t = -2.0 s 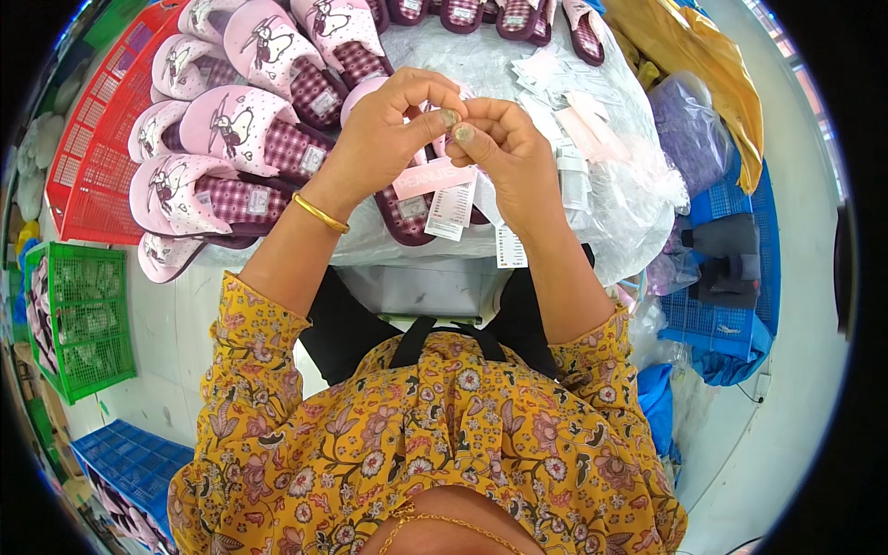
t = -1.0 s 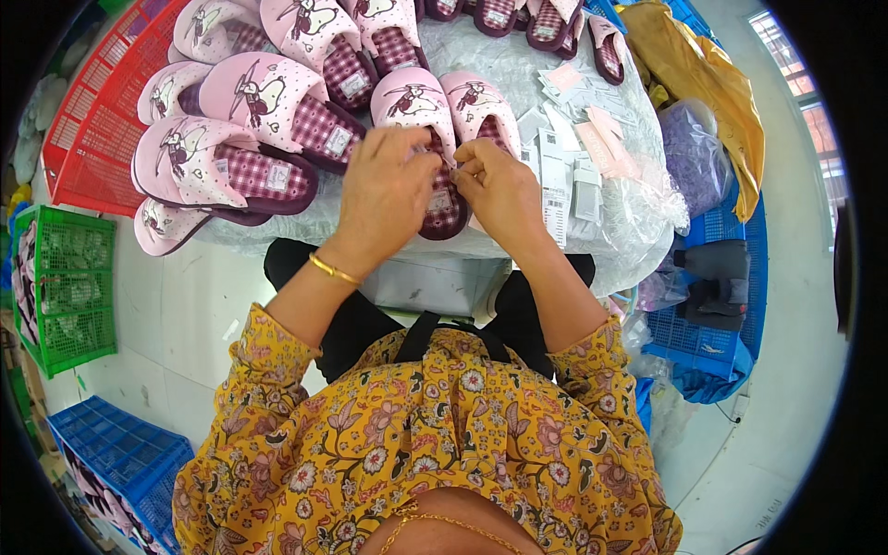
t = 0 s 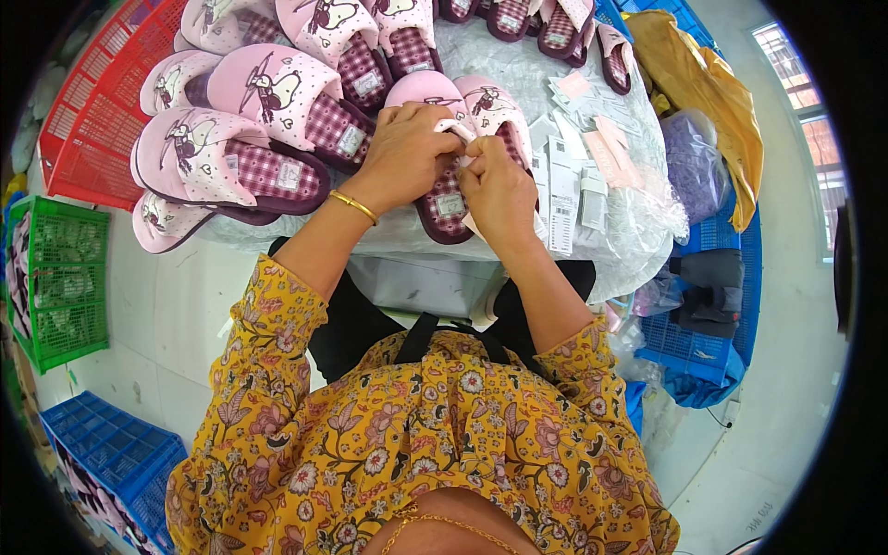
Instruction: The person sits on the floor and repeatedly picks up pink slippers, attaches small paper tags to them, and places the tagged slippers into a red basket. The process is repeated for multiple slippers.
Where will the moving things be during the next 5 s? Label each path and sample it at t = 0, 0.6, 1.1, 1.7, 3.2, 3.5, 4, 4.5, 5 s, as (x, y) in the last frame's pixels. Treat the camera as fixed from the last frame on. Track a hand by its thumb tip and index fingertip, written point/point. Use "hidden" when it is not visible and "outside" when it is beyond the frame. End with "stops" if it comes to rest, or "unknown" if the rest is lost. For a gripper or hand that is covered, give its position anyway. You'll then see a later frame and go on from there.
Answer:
pair of pink slippers: (461, 135) (467, 143) (476, 144) (456, 130) stops
bunch of pink and white tags: (472, 225) (503, 205) (499, 197) (506, 201) (503, 216) (501, 199) (490, 195) (472, 191) (494, 203)
left hand: (447, 157)/(456, 151) (433, 140)/(439, 134) (468, 134)/(464, 130) (494, 164)/(498, 161) (497, 190)/(498, 181) (482, 182)/(479, 163) (470, 187)/(477, 168) (448, 181)/(446, 171) (475, 236)/(471, 215)
right hand: (468, 172)/(474, 157) (534, 178)/(537, 166) (525, 197)/(522, 181) (526, 184)/(523, 169) (510, 194)/(519, 170) (522, 186)/(526, 168) (520, 209)/(536, 175) (511, 218)/(528, 182) (527, 200)/(539, 172)

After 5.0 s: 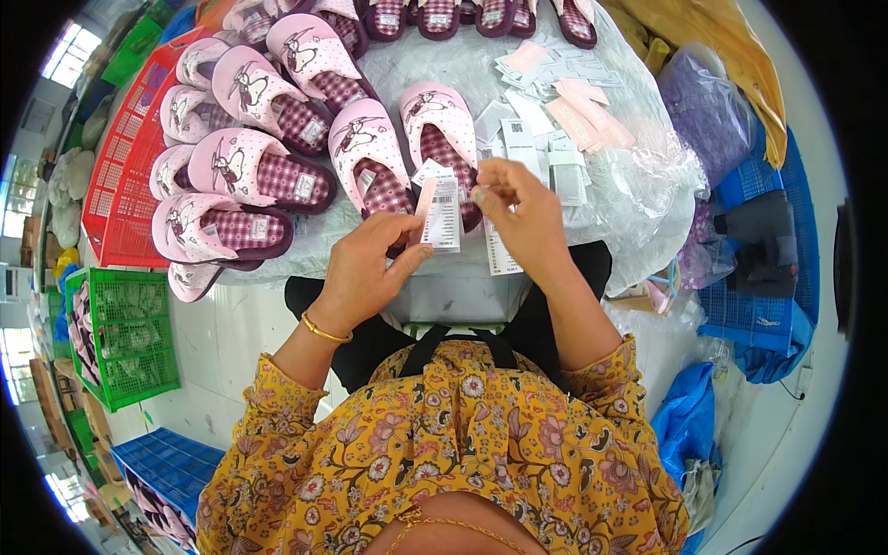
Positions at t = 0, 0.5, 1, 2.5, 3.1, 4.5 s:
pair of pink slippers: (407, 153) (404, 155) (390, 25) hidden hidden hidden
pair of pink slippers: (297, 83) (297, 83) (297, 83) (301, 79) (381, 74) (411, 169)
bunch of pink and white tags: (437, 208) (443, 210) (452, 58) hidden hidden hidden
left hand: (422, 245)/(416, 226) (366, 203)/(364, 201) (364, 208)/(363, 206) (331, 217)/(326, 212) (345, 216)/(339, 208) (435, 209)/(434, 196)
right hand: (474, 196)/(484, 162) (403, 165)/(416, 142) outside (312, 109)/(308, 60) (386, 78)/(387, 42) (650, 390)/(613, 390)

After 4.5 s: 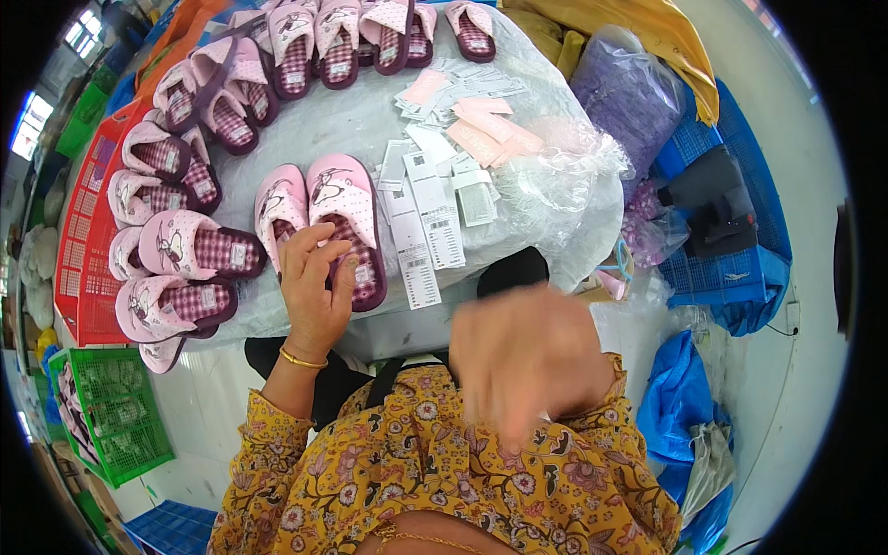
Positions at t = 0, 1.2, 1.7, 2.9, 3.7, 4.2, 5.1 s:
pink paper tag: hidden (478, 121) (487, 85) (543, 180) (545, 190) (505, 238) (500, 258)
thin plastic tag string: hidden hidden hidden hidden hidden (503, 337) (481, 335)
left hand: (346, 260)/(341, 249) (370, 259)/(370, 248) (371, 257)/(370, 246) (531, 161)/(536, 162) (538, 173)/(538, 178) (497, 228)/(496, 231) (488, 271)/(495, 263)
right hand: (540, 401)/(498, 406) (473, 118)/(480, 99) (487, 86)/(498, 86) (518, 248)/(518, 242) (484, 350)/(487, 337) (536, 273)/(532, 250) (505, 267)/(512, 254)

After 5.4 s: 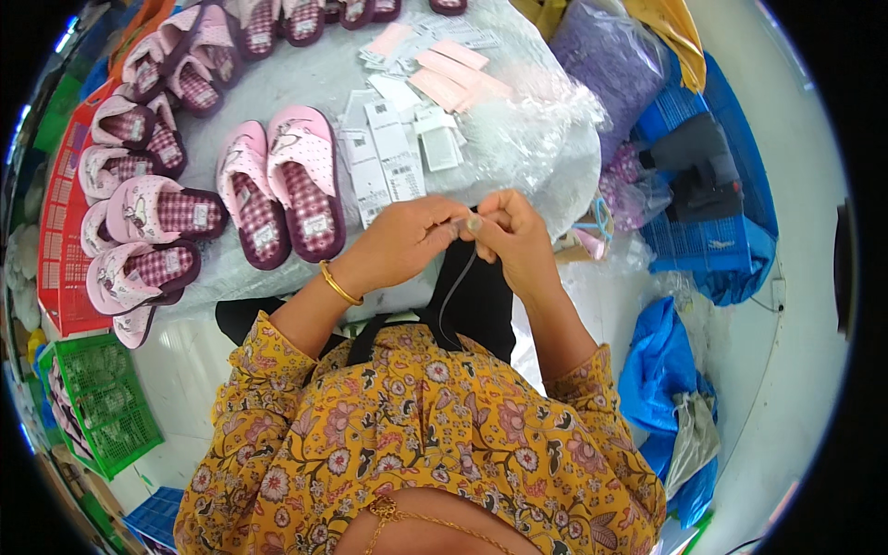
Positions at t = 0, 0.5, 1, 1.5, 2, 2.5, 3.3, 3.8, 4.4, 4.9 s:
pink paper tag: (459, 222) (444, 262) hidden hidden hidden hidden hidden hidden (405, 305) (404, 310)
thin plastic tag string: (452, 289) (456, 246) (440, 275) (437, 264) hidden hidden hidden hidden hidden hidden
white barcode tag: (368, 178) (368, 178) (367, 183) (359, 188) (368, 249) (347, 258) (352, 285) (353, 284) (359, 280) (373, 270)
left hand: (457, 227)/(467, 222) (445, 227)/(442, 225) (398, 260)/(395, 221) (357, 239)/(364, 219) (366, 300)/(342, 264) (352, 270)/(354, 256) (353, 252)/(364, 250) (364, 245)/(368, 246) (363, 251)/(365, 246) (372, 272)/(372, 262)
right hand: (472, 218)/(481, 212) (465, 265)/(468, 250) (450, 254)/(454, 252) (435, 239)/(437, 237) (385, 243)/(389, 240) (377, 254)/(379, 247) (388, 250)/(391, 245) (390, 245)/(392, 239) (386, 257)/(393, 231) (392, 262)/(389, 248)

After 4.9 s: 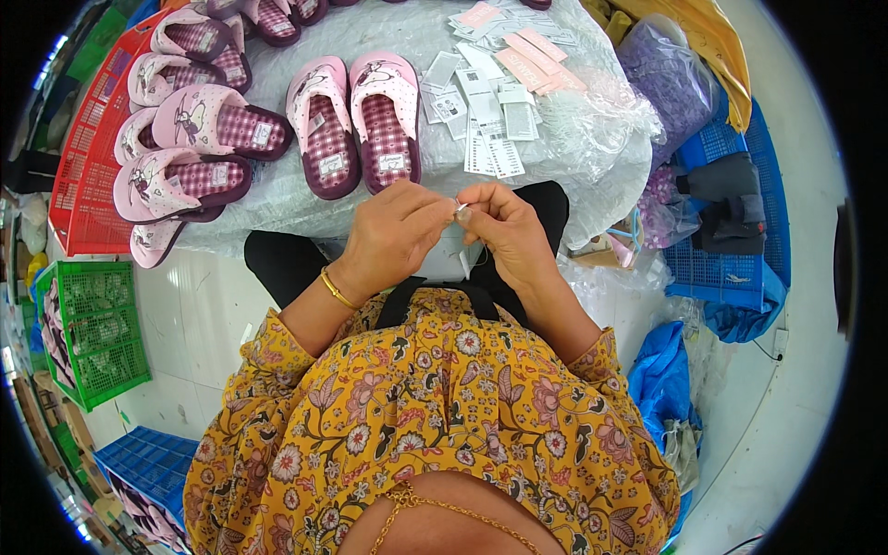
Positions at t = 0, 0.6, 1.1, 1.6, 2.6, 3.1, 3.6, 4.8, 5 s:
white barcode tag: (457, 211) (451, 223) (447, 234) (455, 184) (473, 203) (481, 197) (494, 169) (479, 222) (471, 231)
long white printed label: hidden hidden hidden (439, 66) (432, 75) (438, 34) (474, 116) (470, 194) (462, 204)
left hand: (444, 218)/(449, 207) (449, 220)/(446, 217) (441, 223)/(435, 226) (430, 206)/(426, 205) (429, 74)/(427, 63) (415, 22)/(395, 30) (432, 105)/(427, 116) (447, 213)/(448, 209) (465, 217)/(460, 216)
right hand: (463, 214)/(461, 201) (456, 221)/(458, 209) (448, 239)/(452, 227) (443, 223)/(446, 211) (488, 227)/(492, 220) (502, 191)/(503, 174) (507, 154)/(506, 135) (483, 216)/(482, 205) (476, 224)/(478, 213)

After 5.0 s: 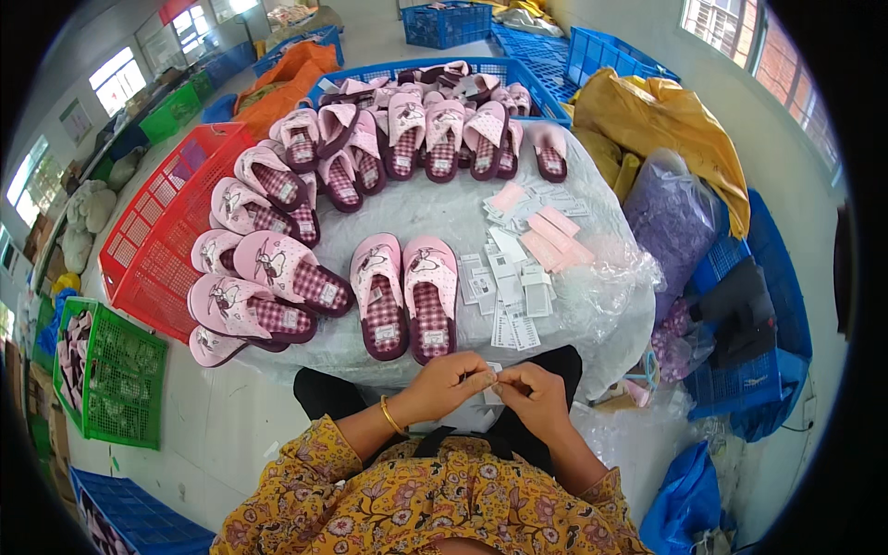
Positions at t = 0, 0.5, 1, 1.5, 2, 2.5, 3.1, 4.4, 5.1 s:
white barcode tag: (493, 391) (492, 396) (495, 398) (489, 389) (496, 404) (502, 378) (512, 376) (497, 370) (462, 402)
long white printed label: (486, 372) (490, 381) (459, 394) (488, 411) (498, 390) hidden hidden hidden hidden
small white QR tag: hidden hidden (483, 288) (483, 288) (483, 288) (483, 288) (484, 287) (495, 343) (452, 385)
left hand: (488, 381)/(485, 380) (479, 377)/(475, 381) (478, 363)/(479, 373) (471, 365)/(472, 374) (493, 385)/(487, 382) (467, 290)/(477, 274) (470, 281)/(474, 271) (490, 343)/(493, 338) (455, 368)/(456, 360)
right hand: (497, 386)/(499, 378) (498, 393)/(501, 386) (494, 384)/(493, 383) (500, 408)/(500, 397) (497, 391)/(501, 388) (504, 393)/(508, 389) (509, 393)/(513, 389) (496, 353)/(504, 343) (466, 378)/(468, 372)

